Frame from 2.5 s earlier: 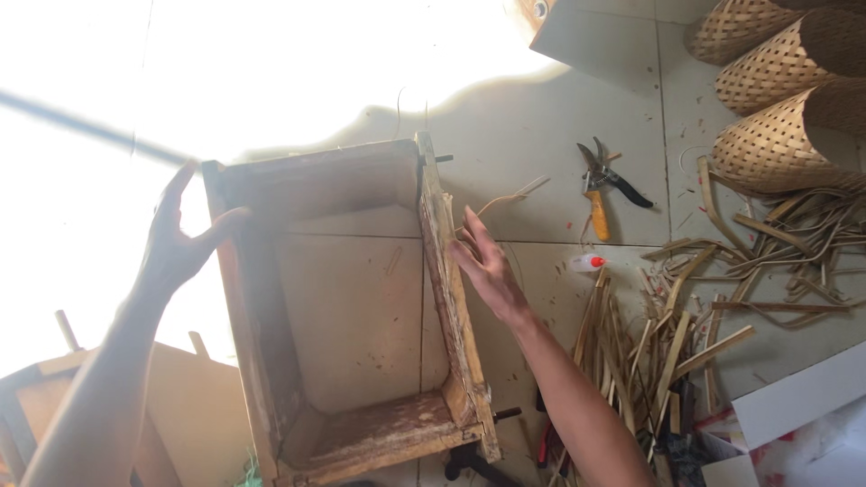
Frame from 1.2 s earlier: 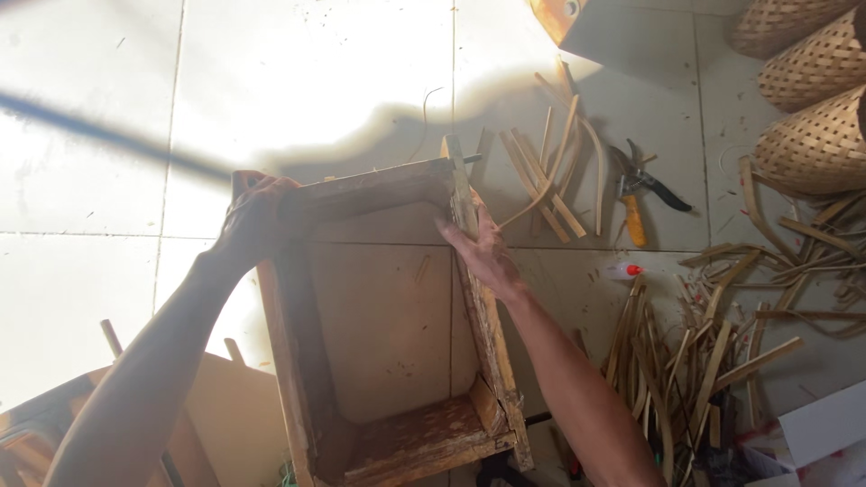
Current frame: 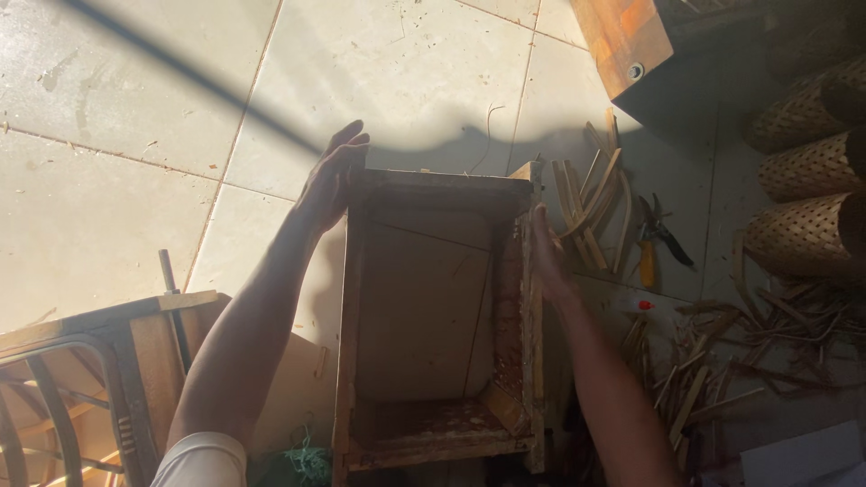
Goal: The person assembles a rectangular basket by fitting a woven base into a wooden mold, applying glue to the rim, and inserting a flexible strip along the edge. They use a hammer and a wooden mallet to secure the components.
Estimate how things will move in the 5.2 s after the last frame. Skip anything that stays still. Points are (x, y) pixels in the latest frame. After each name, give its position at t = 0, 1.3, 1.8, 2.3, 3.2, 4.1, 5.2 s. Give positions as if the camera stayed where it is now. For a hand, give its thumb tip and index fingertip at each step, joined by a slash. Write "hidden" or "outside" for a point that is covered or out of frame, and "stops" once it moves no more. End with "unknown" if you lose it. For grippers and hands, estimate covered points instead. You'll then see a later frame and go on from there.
empty wooden mold: (440, 318) (420, 295) (418, 290) (420, 295) (427, 302) (422, 309) (410, 293)
left hand: (353, 155)/(356, 130) (363, 141)/(361, 168) (366, 135)/(358, 159) (372, 134)/(358, 158) (372, 138)/(358, 164) (370, 141)/(364, 168) (362, 462)/(349, 445)
right hand: (546, 211)/(522, 216) (519, 204)/(510, 186) (527, 199)/(517, 184) (526, 191)/(515, 181) (531, 193)/(516, 182) (520, 195)/(505, 187) (528, 450)/(522, 445)

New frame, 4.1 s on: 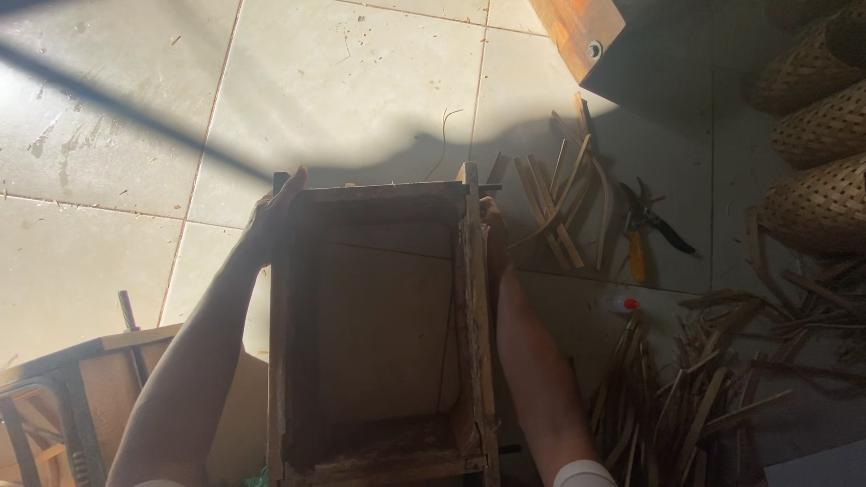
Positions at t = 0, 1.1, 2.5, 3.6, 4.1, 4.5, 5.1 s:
empty wooden mold: (382, 331) (366, 313) (360, 327) (352, 330) (364, 319) (356, 314) (371, 314)
left hand: (300, 177)/(309, 201) outside/(317, 470) outside outside/(306, 477) outside/(300, 473) outside/(305, 472) (313, 484)/(306, 463)
right hand: (482, 207)/(467, 200) (509, 471)/(502, 465) (511, 477)/(506, 472) (512, 467)/(506, 469) (515, 485)/(511, 450) (512, 475)/(507, 448) (516, 452)/(508, 455)

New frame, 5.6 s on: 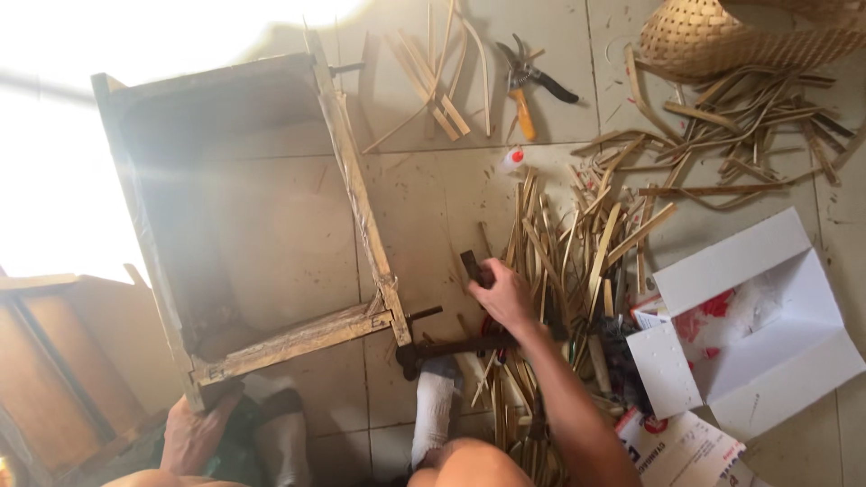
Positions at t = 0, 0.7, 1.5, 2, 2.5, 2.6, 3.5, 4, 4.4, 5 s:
empty wooden mold: (250, 216) (231, 217) (249, 204) (259, 226) (216, 225) (216, 225) (220, 216) (237, 215) (255, 211) (245, 208)
dark metal socket wrench: (475, 271) (428, 309) (420, 304) (424, 321) (374, 75) (356, 56) (323, 73) (330, 73) (363, 84) (351, 71)
left hand: (234, 389)/(227, 377) (223, 391)/(217, 385) (218, 378)/(217, 373) (229, 378)/(213, 354) outside/(60, 154) (2, 80)/(76, 116) (68, 81)/(80, 92) (53, 55)/(109, 87) (55, 21)/(106, 85) (63, 21)/(100, 74)
right hand: (475, 283)/(483, 269) (422, 306)/(416, 304) (419, 327)/(426, 316) (432, 326)/(436, 309) (371, 90)/(374, 74) (353, 64)/(351, 51) (315, 85)/(332, 86) (321, 81)/(336, 73) (347, 91)/(372, 94) (334, 82)/(348, 64)

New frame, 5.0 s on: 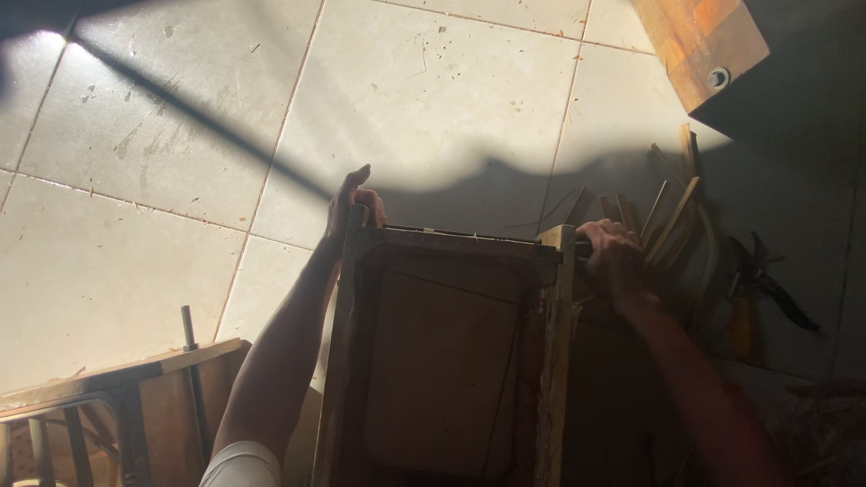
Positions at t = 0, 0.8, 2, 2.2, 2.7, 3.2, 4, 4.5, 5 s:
empty wooden mold: (447, 363) (435, 336) (433, 339) (437, 346) (436, 349) (435, 363) (400, 339) (459, 339) (459, 345)
dark metal socket wrench: (585, 248) (588, 242) (578, 243) (572, 244) (575, 246) (574, 252) (613, 391) stops
left hand: (361, 164)/(371, 213) (365, 160)/(375, 202) (368, 174)/(377, 214) (367, 172)/(376, 212) (365, 168)/(372, 212) (365, 180)/(369, 190) outside/(312, 473) outside/(345, 470) outside/(350, 466)
right hand: (561, 250)/(578, 233) (569, 243)/(588, 251) (566, 238)/(576, 246) (561, 239)/(573, 254) (568, 239)/(576, 245) (569, 240)/(582, 256) outside outside outside

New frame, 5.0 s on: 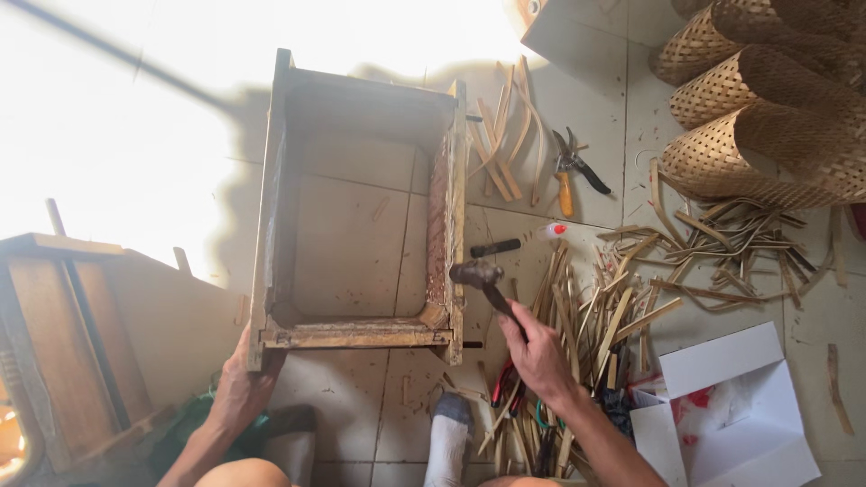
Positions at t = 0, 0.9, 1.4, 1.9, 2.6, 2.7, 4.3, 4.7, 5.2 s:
empty wooden mold: (363, 214) (354, 200) (361, 205) (351, 203) (350, 202) (349, 209) outside outside outside
hammer: (498, 300) (482, 174) (537, 380) (502, 399) hidden hidden hidden hidden hidden
bunch of short bamboo strips: (503, 138) (503, 138) (503, 138) (503, 138) (503, 138) (503, 138) (503, 138) (484, 108) (447, 126)
left hand: (283, 345)/(267, 318) (268, 247)/(243, 225) (285, 193)/(260, 175) (250, 235)/(256, 227) (268, 231)/(235, 211) (264, 229)/(250, 211) (196, 47)/outside (419, 128)/(420, 132) (430, 145)/(433, 159)
right hand: (505, 320)/(503, 303) (490, 198)/(485, 212) (536, 401)/(548, 392) (503, 414)/(515, 400) (438, 343)/(469, 312) (436, 345)/(469, 315) (490, 137)/(528, 117) (454, 129)/(511, 111) (438, 172)/(472, 145)

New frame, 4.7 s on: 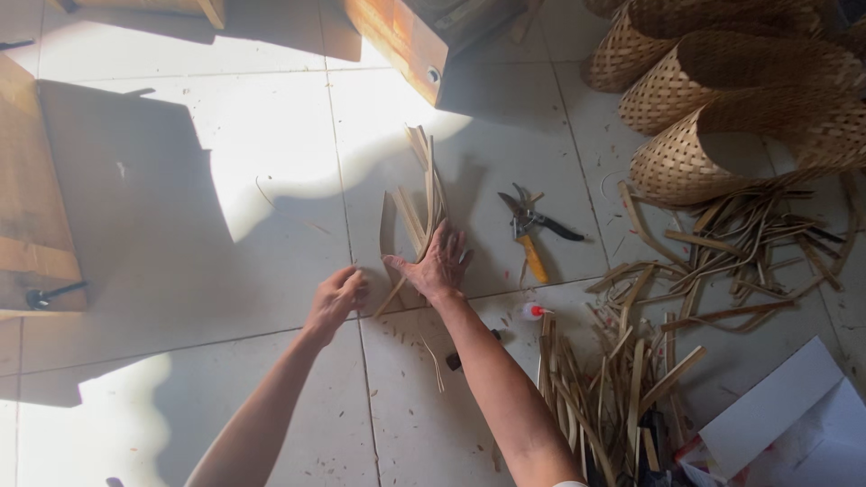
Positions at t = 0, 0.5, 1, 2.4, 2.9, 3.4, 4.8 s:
bunch of short bamboo strips: (422, 216) (390, 244) (448, 224) (599, 271) stops
wooden mold with woven basket and bracing strips: (433, 34) (433, 34) (433, 34) (442, 25) (405, 141) (394, 187) (360, 448)
left hand: (356, 273)/(361, 267) (374, 283)/(383, 287) (328, 266)/(311, 245) (342, 280)/(317, 252) (268, 261)/(249, 236) (407, 278)/(387, 245) outside
right hand: (394, 258)/(449, 218) (391, 307)/(419, 263) (443, 243)/(449, 242) (418, 99)/(437, 96) (334, 335)/(336, 309) outside/(521, 485) outside

